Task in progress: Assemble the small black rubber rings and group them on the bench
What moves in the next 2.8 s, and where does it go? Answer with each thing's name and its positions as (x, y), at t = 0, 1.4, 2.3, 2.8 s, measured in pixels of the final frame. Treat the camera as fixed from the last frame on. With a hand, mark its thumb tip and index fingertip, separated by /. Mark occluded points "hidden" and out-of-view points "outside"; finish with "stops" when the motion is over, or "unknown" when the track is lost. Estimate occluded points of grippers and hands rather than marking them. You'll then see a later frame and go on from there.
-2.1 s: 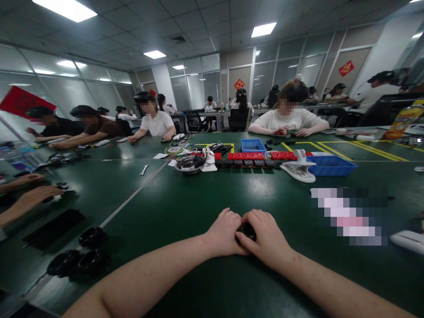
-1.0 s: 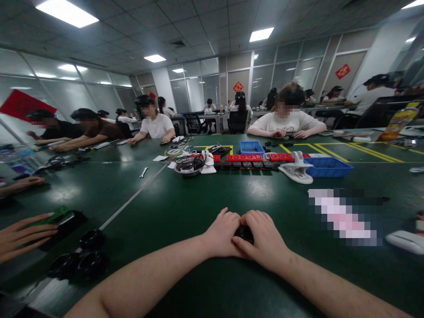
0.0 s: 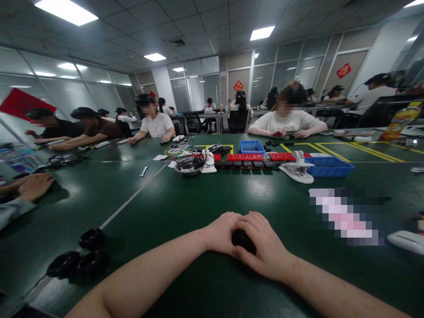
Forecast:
left hand: (245, 258)/(250, 229) (246, 256)/(251, 229) (245, 255)/(243, 239) (253, 257)/(247, 230)
right hand: (241, 247)/(235, 233) (244, 245)/(234, 239) (248, 243)/(241, 248) (240, 241)/(240, 229)

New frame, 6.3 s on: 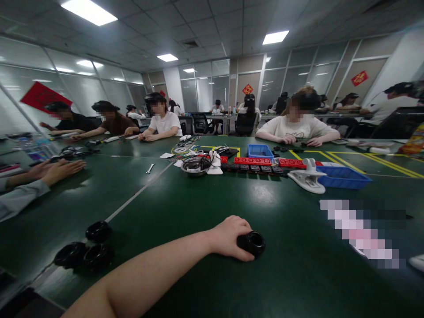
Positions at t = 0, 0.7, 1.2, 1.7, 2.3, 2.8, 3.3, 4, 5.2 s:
wide black outer ring: (255, 243) (254, 243) (255, 243) (254, 244) (252, 243) (251, 249) (253, 240) (244, 247) (246, 245)

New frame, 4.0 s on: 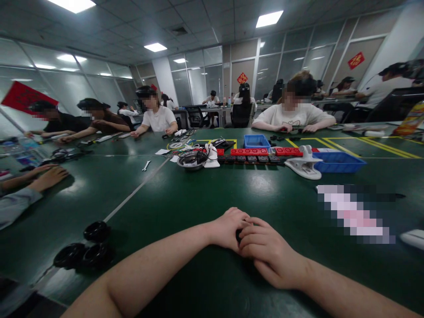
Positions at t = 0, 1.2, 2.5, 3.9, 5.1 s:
small black inner ring: hidden hidden hidden (241, 213) (181, 210)
wide black outer ring: (242, 236) (245, 234) (248, 236) (263, 210) (261, 214)
left hand: (247, 257)/(252, 237) (249, 249)/(251, 235) (251, 253)/(253, 235) (251, 224)/(242, 206) (182, 217)/(185, 208)
right hand: (254, 255)/(242, 262) (257, 244)/(248, 246) (256, 242)/(247, 243) (260, 213)/(261, 205) (254, 214)/(254, 203)

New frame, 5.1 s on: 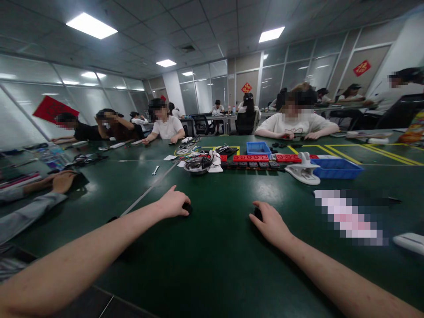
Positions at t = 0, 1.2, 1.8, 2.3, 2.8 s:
small black inner ring: (187, 208) (142, 225) stops
wide black outer ring: (258, 214) (262, 217) (222, 209) (157, 207) hidden
left hand: (187, 214)/(190, 207) (256, 227)/(249, 200) (224, 220)/(230, 208) (164, 216)/(167, 199) unknown
right hand: (251, 214)/(252, 204) (269, 197)/(265, 193) (272, 194)/(265, 194) (264, 199)/(259, 200) (263, 200)/(258, 205)

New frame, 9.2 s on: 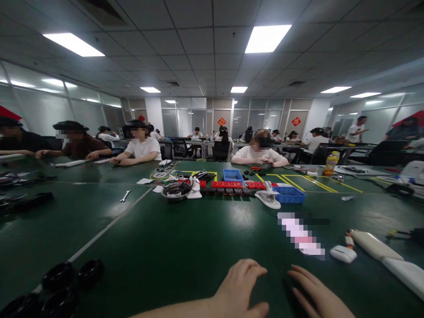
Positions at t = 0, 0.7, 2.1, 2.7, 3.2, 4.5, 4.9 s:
black ring assembly: hidden hidden (228, 245) (226, 249) (230, 253) (223, 253) (230, 254)
left hand: (265, 313)/(265, 270) (231, 257)/(234, 236) (234, 267)/(227, 236) (230, 264)/(227, 250) (232, 274)/(234, 239) (230, 271)/(232, 246) (236, 271)/(227, 243)
right hand: (285, 285)/(277, 269) (223, 245)/(217, 231) (226, 242)/(229, 232) (228, 248)/(223, 246) (227, 253)/(223, 241) (231, 259)/(220, 261) (232, 236)/(232, 239)

